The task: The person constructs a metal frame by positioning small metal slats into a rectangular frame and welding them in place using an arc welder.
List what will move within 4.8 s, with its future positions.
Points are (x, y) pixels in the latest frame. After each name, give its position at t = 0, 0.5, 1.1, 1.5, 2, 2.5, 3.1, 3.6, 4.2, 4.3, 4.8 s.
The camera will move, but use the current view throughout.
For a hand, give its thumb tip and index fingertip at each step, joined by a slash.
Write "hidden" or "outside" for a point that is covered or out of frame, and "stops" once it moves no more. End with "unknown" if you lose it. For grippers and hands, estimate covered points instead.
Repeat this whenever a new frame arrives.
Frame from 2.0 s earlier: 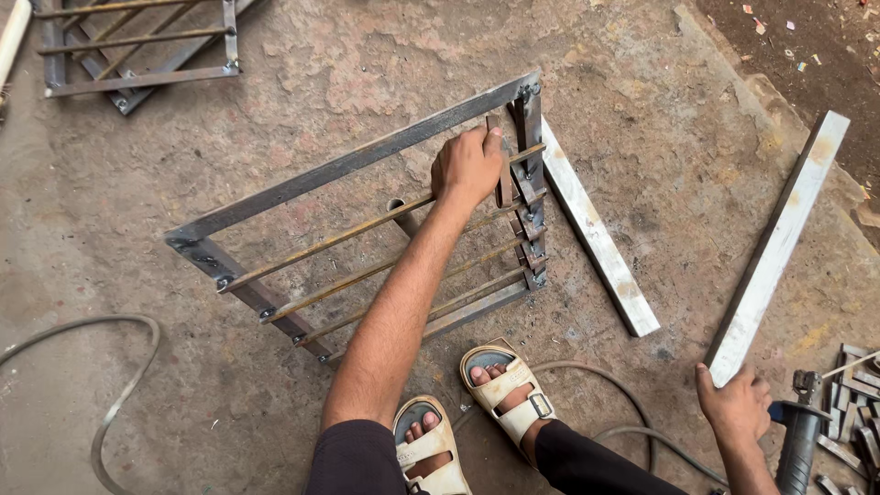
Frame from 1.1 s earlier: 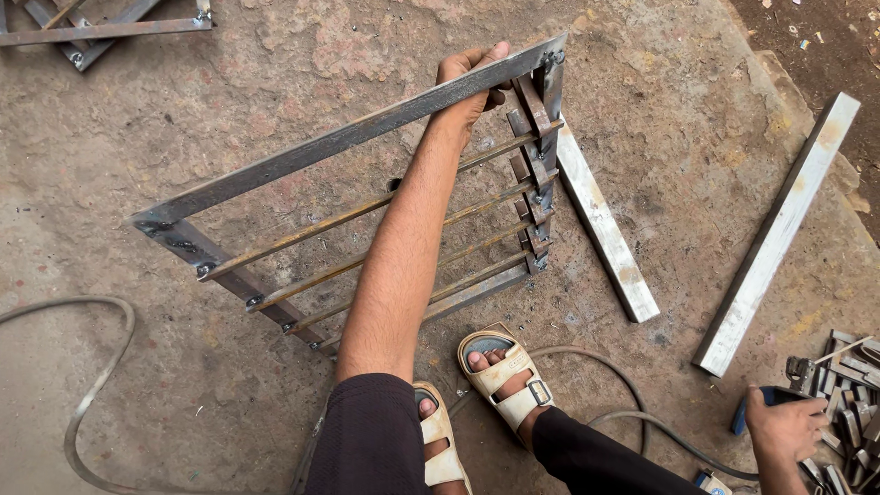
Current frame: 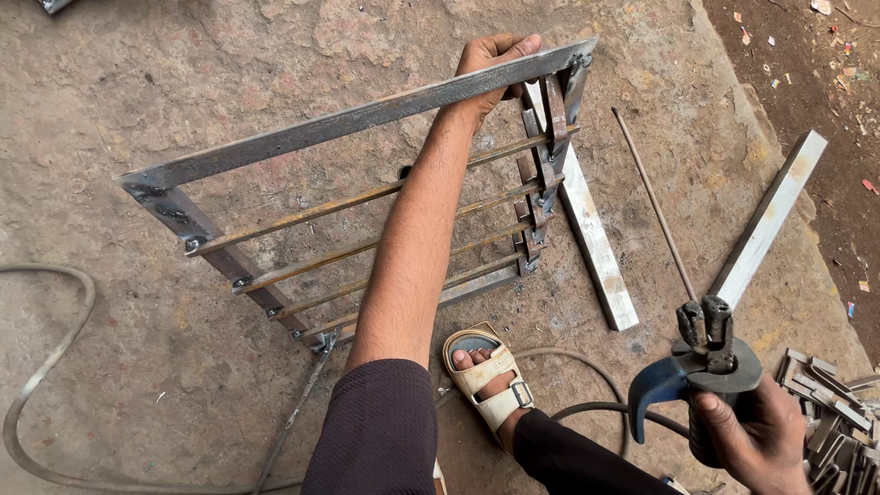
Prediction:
electrode holder with blue lever: (712, 378) (710, 367) (706, 363) (701, 361) (690, 357) (698, 363) (693, 368) (692, 368) (684, 364) stops
right hand: (702, 395)/(713, 360) (694, 394)/(707, 362) (689, 395)/(703, 364) (688, 385)/(698, 351) (678, 381)/(681, 361) (684, 389)/(697, 355) (683, 394)/(691, 356) (677, 395)/(691, 363) (670, 391)/(680, 356) stops

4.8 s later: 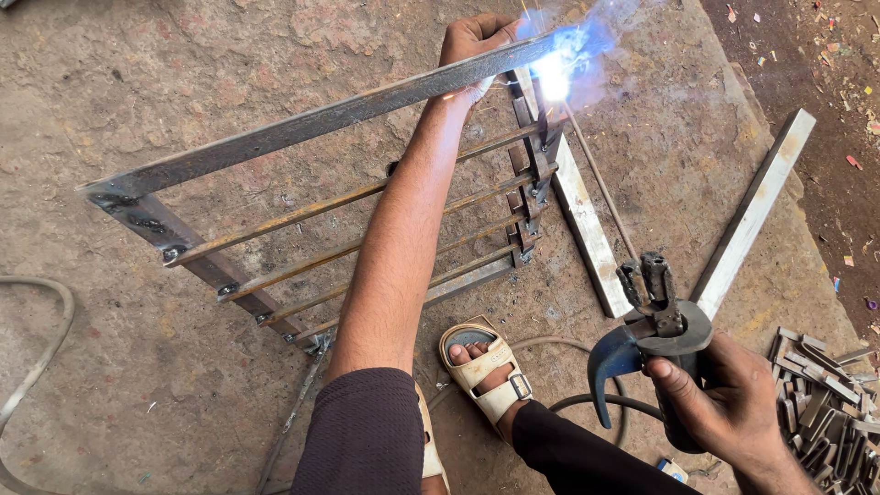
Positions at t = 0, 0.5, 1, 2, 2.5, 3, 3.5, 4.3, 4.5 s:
electrode holder with blue lever: (667, 344) (668, 341) (711, 289) (659, 277) (621, 279) stops
small metal slat: (545, 99) (547, 100) (545, 100) (554, 74) hidden hidden hidden hidden hidden
small metal slat: hidden hidden hidden hidden hidden (675, 419) (664, 382) (316, 248) (93, 336)
left hand: (520, 24)/(524, 31) (524, 25)/(526, 31) (522, 31)/(523, 37) (465, 212)/(457, 174) unknown
right hand: (655, 368)/(660, 337) (656, 368)/(658, 338) (703, 291)/(718, 278) (644, 295)/(686, 278) (674, 405)/(697, 399) (666, 429)/(675, 437) (674, 393)/(667, 395) (601, 282)/(651, 262) (591, 314)/(648, 286)

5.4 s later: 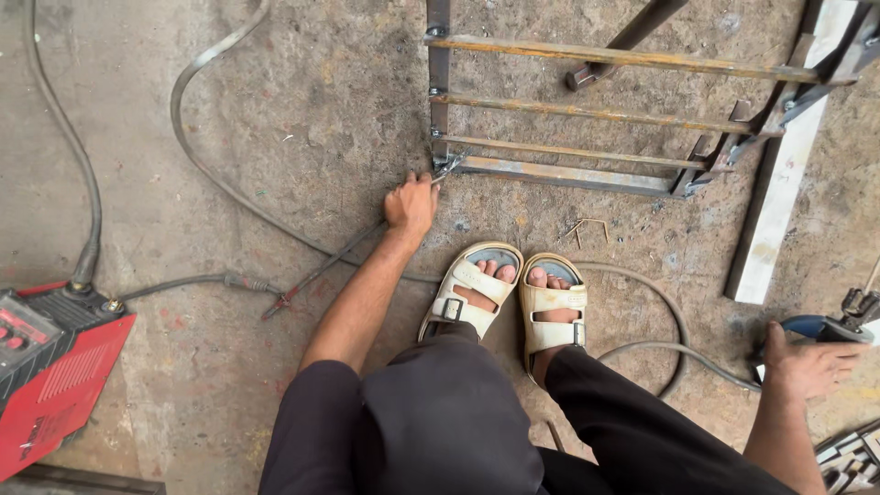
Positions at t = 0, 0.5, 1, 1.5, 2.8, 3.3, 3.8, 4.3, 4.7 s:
electrode holder with blue lever: (822, 331) (820, 339) (818, 347) (816, 357) stops
grounding rod on welding cable: (366, 234) (374, 242) (377, 246) (376, 251) (389, 235) (390, 239) (394, 240) (392, 231) (391, 223)
left hand: (438, 194)/(424, 184) (439, 199)/(424, 196) (429, 219)/(404, 201) (409, 235)/(394, 231) (416, 233)/(403, 232) (413, 233)/(407, 224) (432, 231)/(420, 226) (431, 219)/(407, 207) (385, 188)/(375, 194)

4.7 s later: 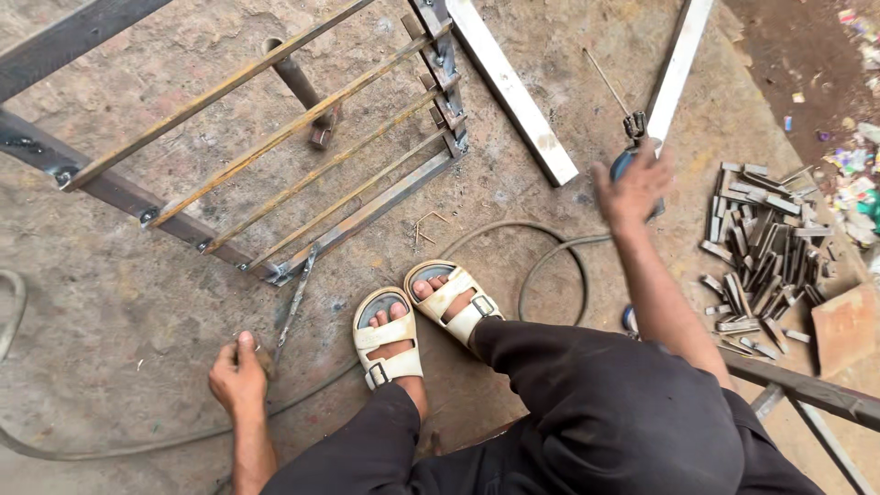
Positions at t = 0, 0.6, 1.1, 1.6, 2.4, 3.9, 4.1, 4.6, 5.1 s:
electrode holder with blue lever: (635, 162) (652, 218) (510, 282) (445, 292) (415, 290) (411, 277) (412, 276) (387, 298) (377, 308)
small metal slat: (261, 355) (126, 252) (229, 252) (264, 271) (276, 282) (264, 284) (264, 283) (271, 281) (272, 280)
left hand: (247, 335)/(245, 345) (60, 234)/(77, 250) (198, 235)/(202, 241) (244, 245)/(247, 244) (250, 258)/(245, 257) (242, 266)/(240, 261) (244, 263)/(239, 261) (249, 262)/(245, 257) (251, 262)/(247, 257)
right hand: (595, 165)/(660, 141) (626, 208)/(668, 175) (535, 303)/(523, 245) (466, 336)/(464, 249) (442, 339)/(443, 252) (446, 327)/(437, 244) (450, 327)/(435, 240) (429, 345)/(412, 261) (418, 354)/(400, 276)

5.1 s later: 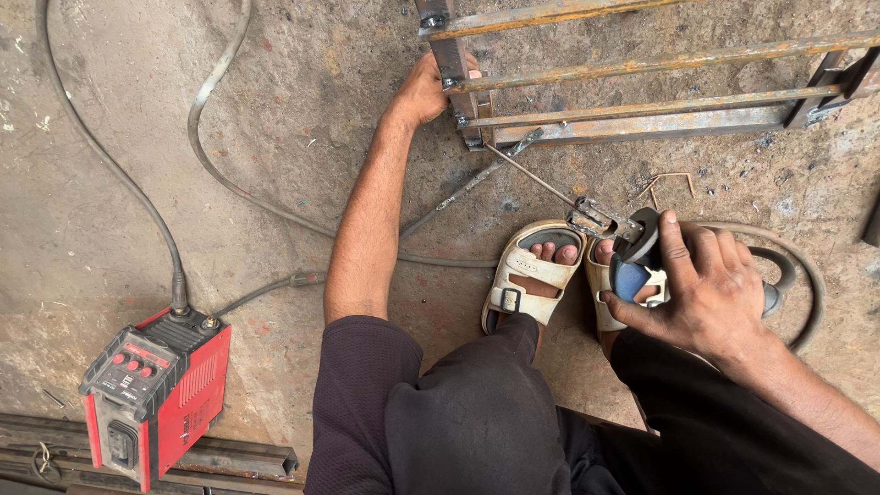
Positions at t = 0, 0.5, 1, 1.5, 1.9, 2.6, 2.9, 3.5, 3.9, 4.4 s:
electrode holder with blue lever: (641, 250) (638, 246) (638, 245) (633, 245) (628, 245) (627, 244) (636, 244) (742, 260) outside outside
small metal slat: (484, 111) (483, 111) (484, 109) (483, 110) (483, 108) (483, 106) (485, 108) (487, 110) (498, 124) (498, 124)
left hand: (479, 80)/(476, 71) (475, 84)/(475, 71) (480, 83)/(477, 71) (480, 86)/(479, 73) (482, 81)/(478, 73) (482, 87)/(481, 77) (482, 86)/(476, 66) (470, 79)/(475, 67) (429, 53)/(431, 39) (323, 52)/(323, 39)
right hand: (616, 303)/(668, 215) (615, 305)/(669, 215) (615, 303)/(669, 215) (612, 302)/(663, 213) (607, 297)/(659, 212) (608, 291)/(657, 213) (622, 294)/(669, 220) (693, 314)/(779, 226) (777, 357)/outside outside

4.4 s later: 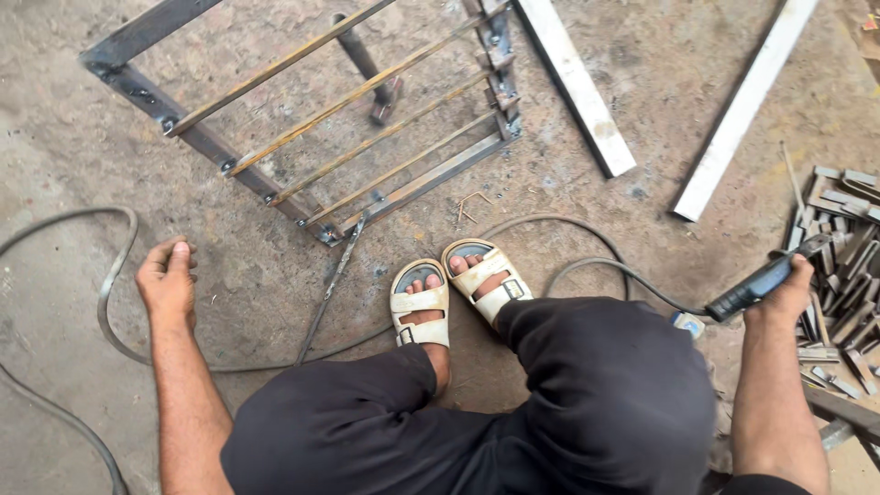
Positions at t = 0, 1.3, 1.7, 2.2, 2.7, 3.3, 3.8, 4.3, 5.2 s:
electrode holder with blue lever: (763, 282) (726, 314) (726, 314) (726, 314) (721, 295) (705, 275) (552, 236) (512, 267) (505, 263)
small metal slat: hidden (770, 308) (791, 335) (525, 262) (253, 207) (77, 152) (133, 190) (297, 216) (309, 239)
left hand: (187, 245)/(187, 238) (127, 183)/(121, 175) (384, 180)/(362, 158) (532, 291)/(531, 235) (253, 171)/(277, 193) outside/(61, 109) (94, 161)/(106, 169) (281, 198)/(287, 193) (296, 225)/(298, 214)
right hand: (804, 244)/(793, 239) (759, 304)/(777, 323) (811, 321)/(797, 324) (552, 257)/(544, 248) (737, 263)/(790, 294) (722, 257)/(708, 248) (563, 295)/(557, 222) (528, 328)/(511, 249) (516, 323)/(506, 248)

